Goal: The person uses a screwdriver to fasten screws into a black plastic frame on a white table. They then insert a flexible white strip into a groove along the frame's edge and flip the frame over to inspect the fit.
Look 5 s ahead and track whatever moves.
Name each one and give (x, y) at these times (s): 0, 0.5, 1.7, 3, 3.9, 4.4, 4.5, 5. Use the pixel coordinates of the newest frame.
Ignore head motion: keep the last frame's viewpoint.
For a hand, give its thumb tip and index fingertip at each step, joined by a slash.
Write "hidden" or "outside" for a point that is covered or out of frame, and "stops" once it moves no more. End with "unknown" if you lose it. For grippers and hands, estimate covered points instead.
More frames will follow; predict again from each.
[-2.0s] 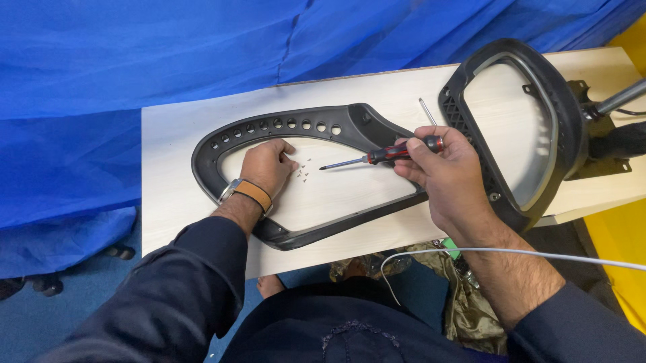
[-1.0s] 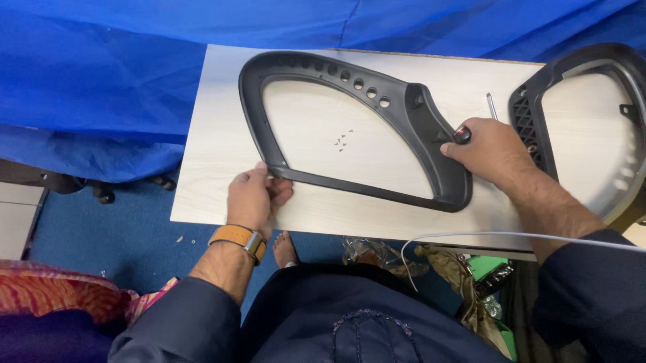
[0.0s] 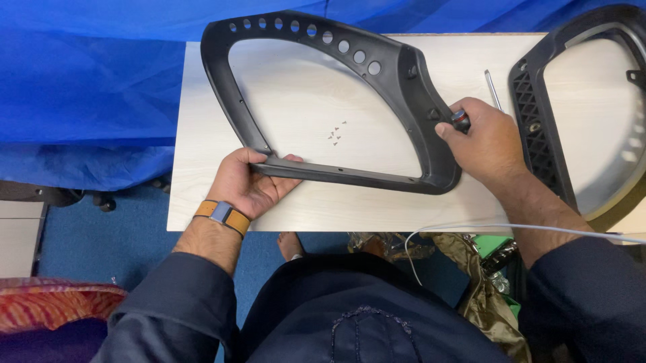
black plastic armrest frame with a row of round holes: (369, 52) (378, 72) (370, 65) (344, 60) (327, 47) (331, 46) (334, 45) (343, 45)
red and black screwdriver: (460, 121) (468, 127) (304, 137) (296, 149) (296, 133) (290, 132) (291, 133) (312, 133)
left hand: (262, 157)/(278, 158) (264, 139)/(280, 156) (281, 147)/(289, 155) (274, 137)/(282, 147) (265, 123)/(284, 112) (269, 127)/(281, 119) (275, 129)/(285, 120) (290, 124)/(297, 142)
right hand: (439, 129)/(451, 120) (450, 135)/(457, 127) (306, 120)/(311, 106) (307, 152)/(334, 144) (310, 131)/(337, 123) (303, 135)/(322, 123) (313, 142)/(326, 124) (317, 128)/(350, 114)

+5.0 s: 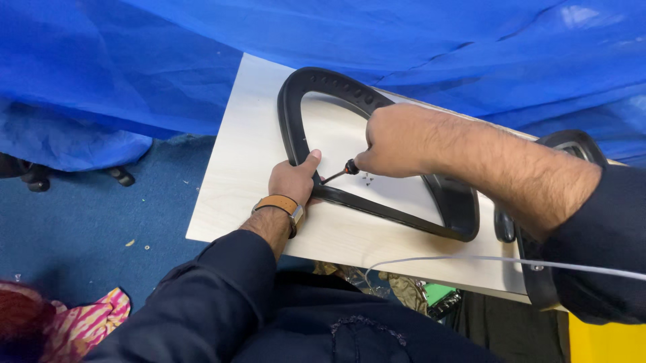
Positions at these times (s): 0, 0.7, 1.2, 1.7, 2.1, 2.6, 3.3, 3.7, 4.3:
black plastic armrest frame with a row of round holes: (373, 99) (384, 107) (375, 100) (382, 108) (384, 106) (383, 109) (394, 115) (401, 123) (392, 114)
right hand: (360, 165)/(388, 162) (344, 183)/(348, 160) (356, 177)/(374, 164) (341, 157)/(388, 176) (347, 184)/(351, 158) (343, 155)/(382, 142) (365, 153)/(380, 117) (357, 167)/(368, 127) (367, 152)/(370, 126)

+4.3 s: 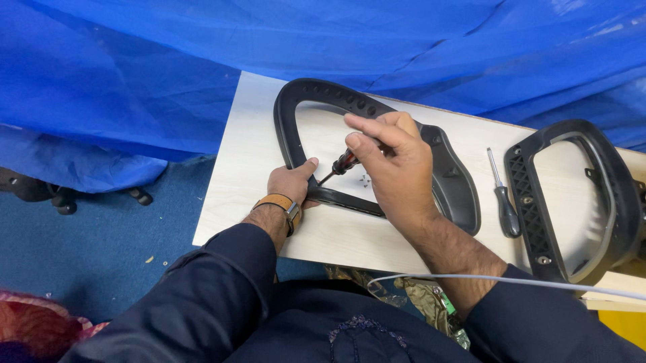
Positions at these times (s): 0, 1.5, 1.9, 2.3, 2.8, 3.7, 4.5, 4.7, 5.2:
black plastic armrest frame with a row of round holes: (382, 109) (392, 116) (387, 115) (388, 115) (387, 115) (390, 116) stops
right hand: (356, 145)/(357, 121) (336, 142)/(337, 110) (328, 163)/(332, 142) (338, 149)/(335, 113) (336, 152)/(362, 134) (334, 144)/(353, 146) (339, 159)/(373, 164) (343, 153)/(340, 123) (346, 160)/(358, 135)

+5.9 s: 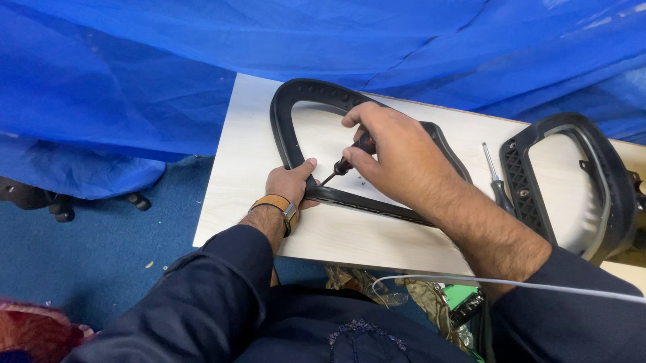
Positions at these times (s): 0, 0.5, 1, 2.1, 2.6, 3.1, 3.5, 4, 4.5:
black plastic armrest frame with a row of round holes: (361, 99) (369, 103) (396, 122) (396, 123) (396, 124) (406, 120) (421, 143) (416, 182) (312, 228)
red and black screwdriver: (344, 165) (391, 154) hidden hidden (418, 196) (529, 248) (599, 172) hidden hidden
curved silver-white trim strip: hidden hidden hidden hidden hidden hidden (415, 139) (391, 139) (290, 190)
left hand: (313, 159)/(309, 174) (312, 159)/(308, 172) (312, 158)/(309, 176) (311, 161)/(307, 175) (305, 160)/(305, 176) (327, 134)/(336, 151) (372, 34)/(381, 76) (324, 117)/(324, 133) (269, 170)/(278, 177)
right hand: (350, 153)/(351, 124) (382, 103)/(376, 101) (315, 187)/(329, 186) (383, 182)/(392, 185) (389, 202)/(404, 198) (441, 204)/(469, 169) (494, 137)/(528, 116) (539, 149)/(564, 153) (410, 184)/(420, 195)

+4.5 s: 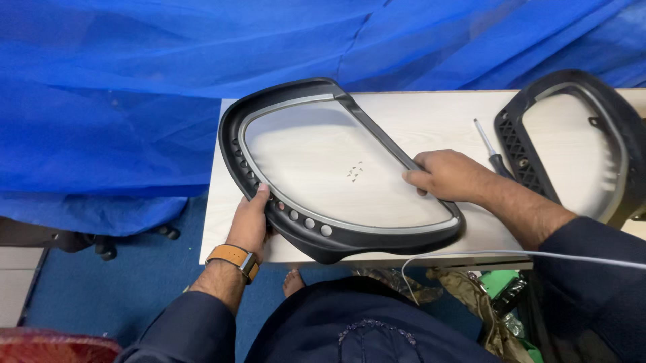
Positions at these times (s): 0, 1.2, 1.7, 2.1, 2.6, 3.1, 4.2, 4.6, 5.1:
black plastic armrest frame with a row of round holes: (315, 236) (316, 226) (320, 231) (302, 226) (306, 228) (306, 228) (323, 232) stops
red and black screwdriver: hidden (431, 144) (465, 178) stops
left hand: (264, 187)/(276, 191) (265, 194)/(272, 212) (272, 200)/(279, 211) (274, 202)/(279, 210) (275, 206)/(245, 211) (298, 133)/(300, 108) (293, 113)/(291, 107) (293, 116)/(291, 108) (291, 127)/(292, 110)
right hand: (407, 176)/(421, 185) (432, 155)/(420, 142) (377, 154)/(380, 151) (318, 219)/(325, 208) (315, 213)/(326, 206) (319, 221)/(324, 212) (327, 208)/(334, 200) (338, 223)/(345, 217) (340, 223)/(344, 215)

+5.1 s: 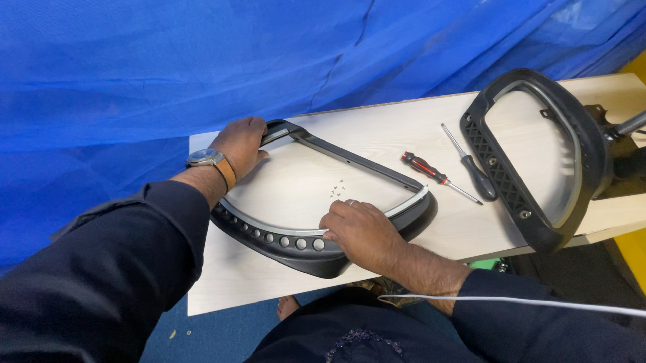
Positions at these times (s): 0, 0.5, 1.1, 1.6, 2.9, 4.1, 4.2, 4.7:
curved silver-white trim strip: (264, 227) (264, 224) (318, 78) (303, 103) (325, 99) (271, 237) stops
left hand: (263, 151)/(260, 135) (257, 141)/(248, 131) (213, 118)/(247, 143) (200, 167)/(212, 171) (217, 189)/(227, 187) (232, 211)/(220, 217) (235, 209)/(220, 217) (242, 216)/(215, 204)
right hand: (323, 239)/(327, 230) (327, 235)/(330, 226) (446, 100)/(438, 92) (409, 143)/(394, 141) (479, 155)/(461, 187) (359, 252)/(353, 235) (360, 250)/(354, 233) (361, 245)/(354, 230)

